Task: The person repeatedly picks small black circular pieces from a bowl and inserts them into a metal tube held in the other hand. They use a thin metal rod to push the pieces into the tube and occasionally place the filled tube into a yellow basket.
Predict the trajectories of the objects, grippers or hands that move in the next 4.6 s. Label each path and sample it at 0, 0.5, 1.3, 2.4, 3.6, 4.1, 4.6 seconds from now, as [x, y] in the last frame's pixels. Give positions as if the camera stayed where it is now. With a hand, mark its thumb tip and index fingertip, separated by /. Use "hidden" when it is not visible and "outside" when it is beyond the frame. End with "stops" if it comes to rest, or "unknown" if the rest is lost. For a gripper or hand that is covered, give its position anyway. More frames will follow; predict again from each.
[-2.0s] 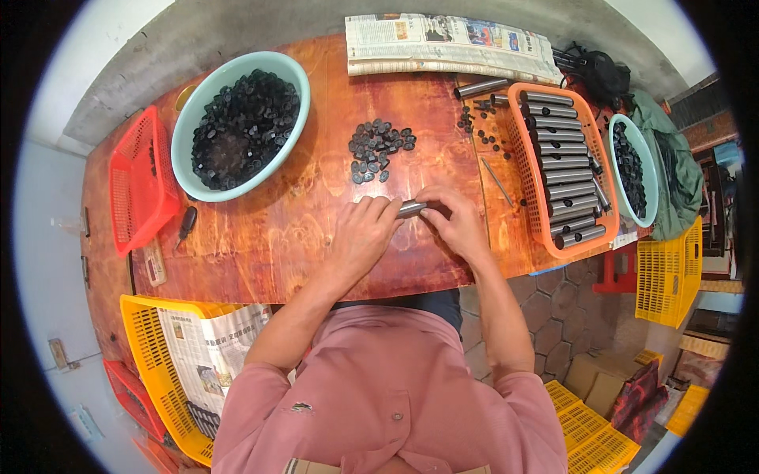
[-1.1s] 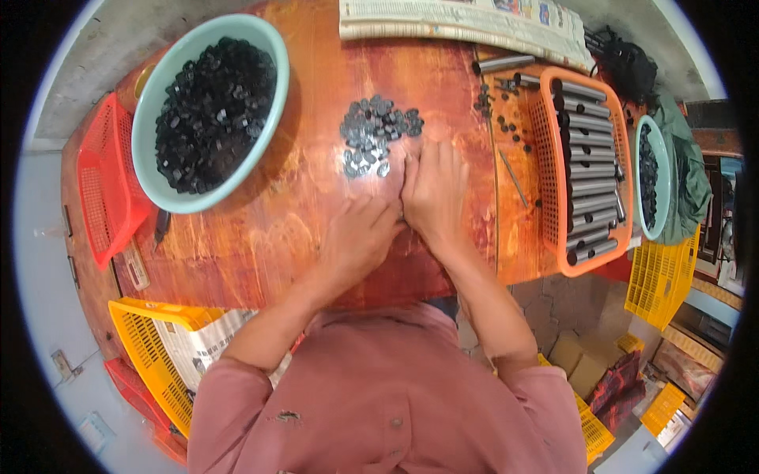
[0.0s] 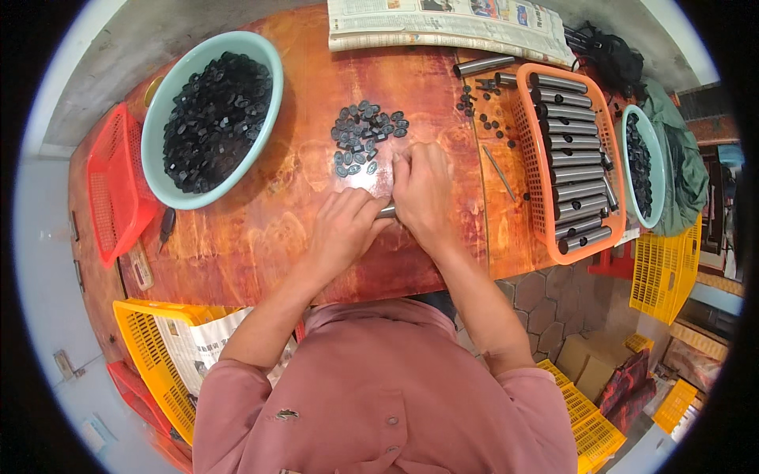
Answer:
silver metal tube with black insert: [387, 211] [388, 213] [313, 283] [211, 443] [210, 454] [210, 454] hidden
left hand: [388, 224]/[384, 204] [385, 228]/[385, 207] [324, 244]/[342, 247] [235, 411]/[226, 406] [230, 391]/[212, 391] [220, 406]/[208, 411] unknown
right hand: [397, 160]/[405, 158] [398, 164]/[406, 159] [434, 113]/[431, 114] [432, 102]/[443, 105] stops

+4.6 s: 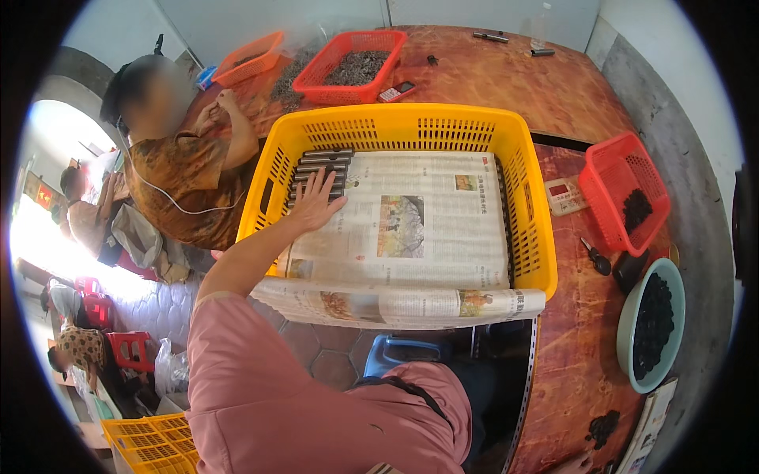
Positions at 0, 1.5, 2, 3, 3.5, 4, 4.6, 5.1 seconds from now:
right hand: [596, 443]/[588, 447] [597, 437]/[593, 440] [595, 439]/[593, 441] [588, 447]/[582, 448] [577, 440]/[573, 444] [580, 436]/[578, 439] [584, 448]/[580, 450] unknown

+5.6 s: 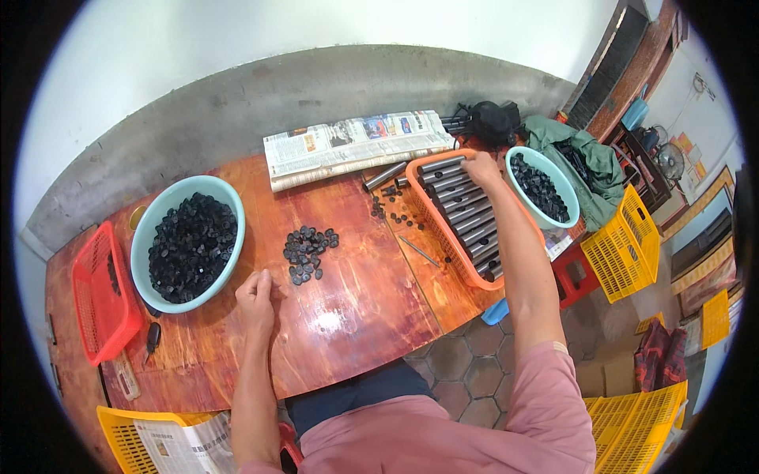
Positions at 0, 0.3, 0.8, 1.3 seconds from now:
silver metal tube with side hole: [444, 164] [447, 169] [366, 208] [294, 268]
left hand: [267, 270]/[277, 287] [270, 270]/[280, 286] [284, 269]/[301, 267] [280, 252]/[295, 244]
right hand: [464, 162]/[468, 162] [471, 149]/[473, 146] [412, 214]/[414, 204] [335, 276]/[339, 272]

